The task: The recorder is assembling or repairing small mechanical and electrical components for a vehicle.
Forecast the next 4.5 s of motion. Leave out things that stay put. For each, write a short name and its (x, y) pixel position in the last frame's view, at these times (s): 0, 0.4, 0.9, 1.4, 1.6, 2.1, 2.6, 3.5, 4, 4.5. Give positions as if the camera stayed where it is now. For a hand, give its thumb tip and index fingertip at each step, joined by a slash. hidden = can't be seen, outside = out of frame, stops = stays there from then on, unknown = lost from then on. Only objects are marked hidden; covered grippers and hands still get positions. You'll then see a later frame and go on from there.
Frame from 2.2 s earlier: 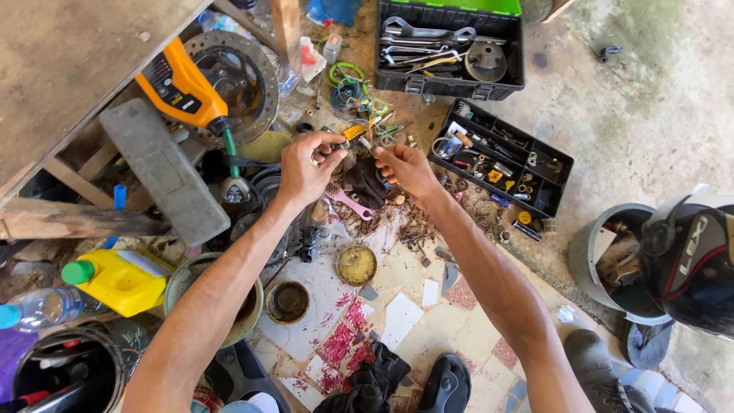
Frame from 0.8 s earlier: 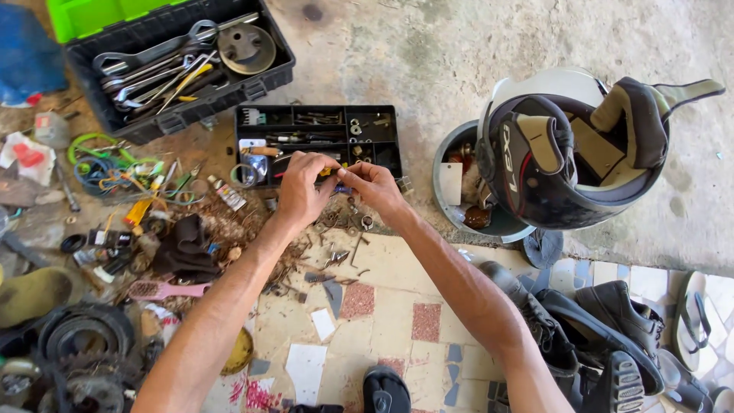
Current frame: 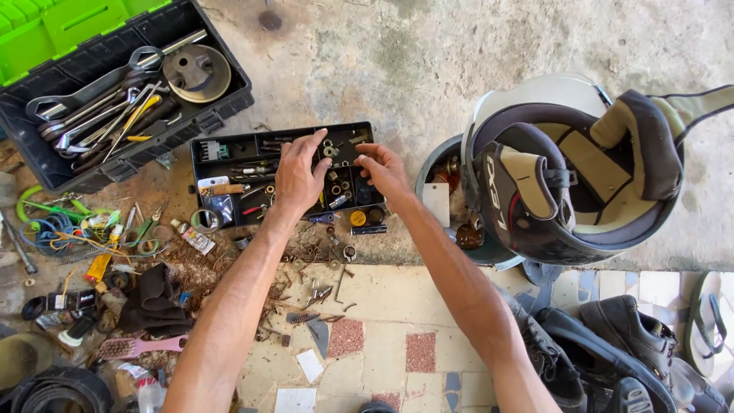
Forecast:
dark brown cloth rag: (151, 301) (151, 301) (151, 301) (151, 301) (151, 301) (160, 299) (156, 278) (171, 276) (154, 300) outside
small round metal bushing: hidden hidden hidden hidden hidden (142, 334) (141, 325) (137, 306) (122, 312) outside
left hand: (329, 162)/(324, 129) (276, 167)/(268, 139) (122, 218)/(94, 192) outside outside (133, 340)/(131, 333) (153, 323)/(136, 316) (151, 312)/(138, 301) (141, 307)/(123, 297) outside
right hand: (362, 158)/(357, 149) (333, 164)/(331, 155) (220, 189)/(220, 182) (108, 278)/(102, 266) (85, 324)/(70, 308) (147, 299)/(139, 295) (162, 304)/(151, 298) (174, 262)/(184, 248) (180, 298)/(188, 292) outside/(206, 401)

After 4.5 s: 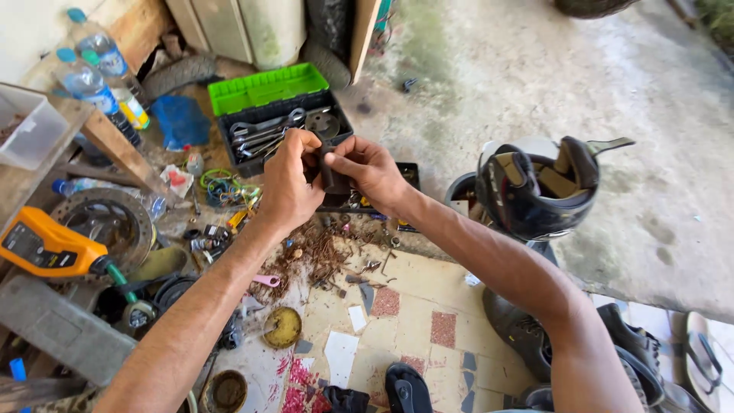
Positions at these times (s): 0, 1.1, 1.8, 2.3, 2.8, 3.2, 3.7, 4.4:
dark brown cloth rag: (330, 172) (300, 167) (288, 160) (309, 175) (289, 171) (302, 180) (294, 173) (293, 186)
small round metal bushing: (314, 150) (272, 155) hidden hidden hidden hidden hidden hidden
left hand: (326, 168)/(315, 143) (283, 160)/(256, 141) (267, 151)/(241, 118) (278, 154)/(261, 125) (274, 151)/(238, 123) (253, 159)/(260, 134) (274, 144)/(245, 118) (244, 158)/(228, 128)
right hand: (334, 153)/(336, 155) (302, 150)/(298, 161) (278, 135)/(271, 146) (288, 144)/(287, 153) (279, 137)/(269, 150) (274, 157)/(278, 167) (284, 134)/(274, 148) (266, 155)/(274, 158)

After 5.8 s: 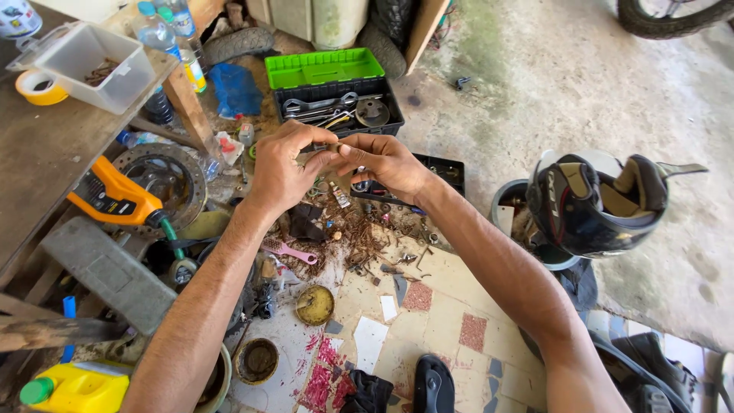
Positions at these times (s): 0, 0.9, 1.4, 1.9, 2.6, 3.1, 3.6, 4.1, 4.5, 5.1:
dark brown cloth rag: (306, 221) (306, 221) (306, 221) (306, 221) (306, 221) (306, 221) (306, 221) (306, 221) (289, 209) (320, 184)
small round metal bushing: (334, 147) (418, 152) (441, 167) (440, 172) hidden hidden hidden hidden hidden hidden
left hand: (336, 155)/(330, 139) (418, 160)/(419, 144) (442, 170)/(443, 159) (434, 179)/(436, 165) (372, 156)/(373, 149) (322, 188)/(319, 182) (345, 202)/(344, 195) (320, 226)/(319, 220) (296, 235)/(299, 226) (315, 178)/(313, 172)
right hand: (347, 147)/(333, 150) (424, 157)/(417, 149) (443, 173)/(440, 169) (448, 180)/(448, 174) (397, 183)/(398, 174) (386, 224)/(385, 217) (395, 238)/(392, 224) (381, 226)/(377, 219) (363, 235)/(355, 229) (336, 217)/(342, 176)

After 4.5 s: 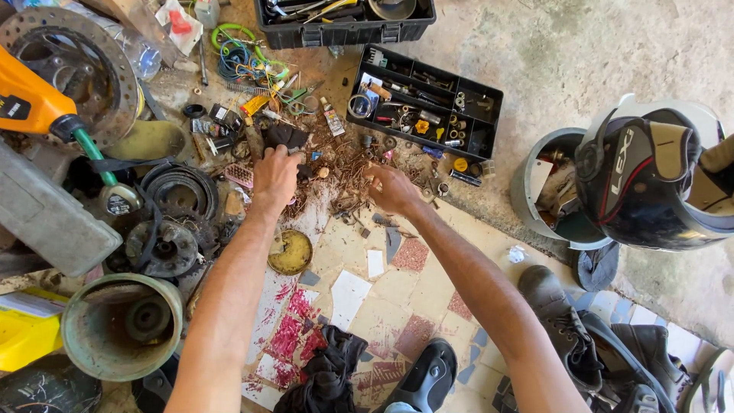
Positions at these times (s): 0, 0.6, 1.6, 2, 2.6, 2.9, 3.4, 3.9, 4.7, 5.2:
dark brown cloth rag: (284, 140) (322, 126) (390, 138) (368, 135) (372, 154) (313, 149) (230, 166) (212, 181) stops
left hand: (292, 173)/(296, 162) (315, 118)/(313, 107) (360, 144)/(370, 135) (348, 143)/(375, 143) (342, 171)/(337, 122) (294, 169)/(292, 145) (219, 175)/(207, 162) (255, 180)/(254, 159) (338, 178)/(341, 169) (363, 174)/(363, 167)
right hand: (373, 186)/(363, 177) (339, 176)/(354, 116) (467, 134)/(461, 122) (452, 198)/(430, 170) (382, 174)/(356, 160) (310, 170)/(307, 135) (296, 155)/(293, 145) (336, 153)/(335, 146) (402, 176)/(397, 173) (413, 173)/(410, 171)

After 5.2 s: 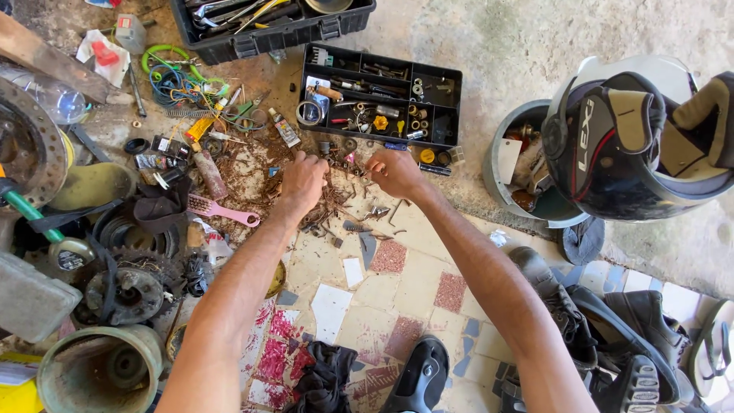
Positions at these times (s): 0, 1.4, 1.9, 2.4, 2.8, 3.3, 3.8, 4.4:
bent rusty nail: hidden (323, 173) (334, 194) (181, 173) outside outside outside hidden
left hand: (323, 178)/(322, 171) (301, 186)/(296, 174) (311, 205)/(303, 197) (141, 203)/(109, 195) outside unknown
right hand: (372, 173)/(369, 170) (347, 176)/(353, 170) (364, 204)/(370, 194) (244, 163)/(245, 156) outside outside outside outside

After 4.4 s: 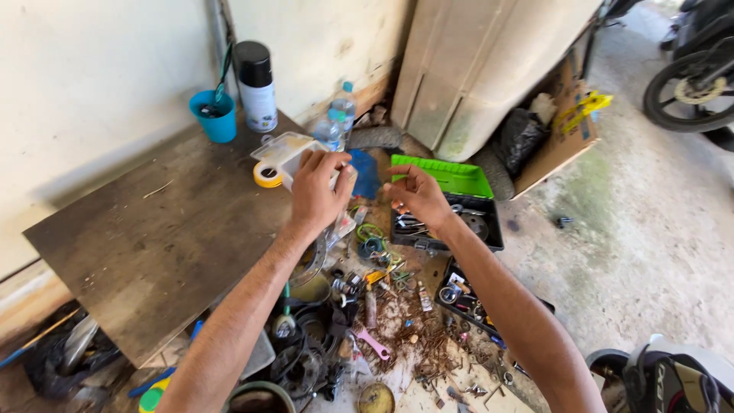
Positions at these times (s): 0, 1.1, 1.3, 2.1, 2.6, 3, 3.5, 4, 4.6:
small dark metal fitting: hidden hidden hidden hidden hidden hidden (487, 295) (529, 307) (411, 271)
left hand: (348, 169)/(346, 159) (478, 282)/(479, 269) (463, 286)/(463, 274) (438, 304)/(436, 297) (430, 306)/(426, 295) (421, 303)/(418, 296) (481, 300)/(479, 294) (525, 322)/(540, 297) (397, 263)/(392, 262)
right hand: (387, 188)/(389, 174) (534, 297)/(527, 286) (525, 298)/(520, 288) (489, 309)/(485, 302) (461, 312)/(458, 306) (456, 318)/(453, 315) (499, 298)/(490, 296) (535, 305)/(525, 312) (415, 271)/(410, 273)

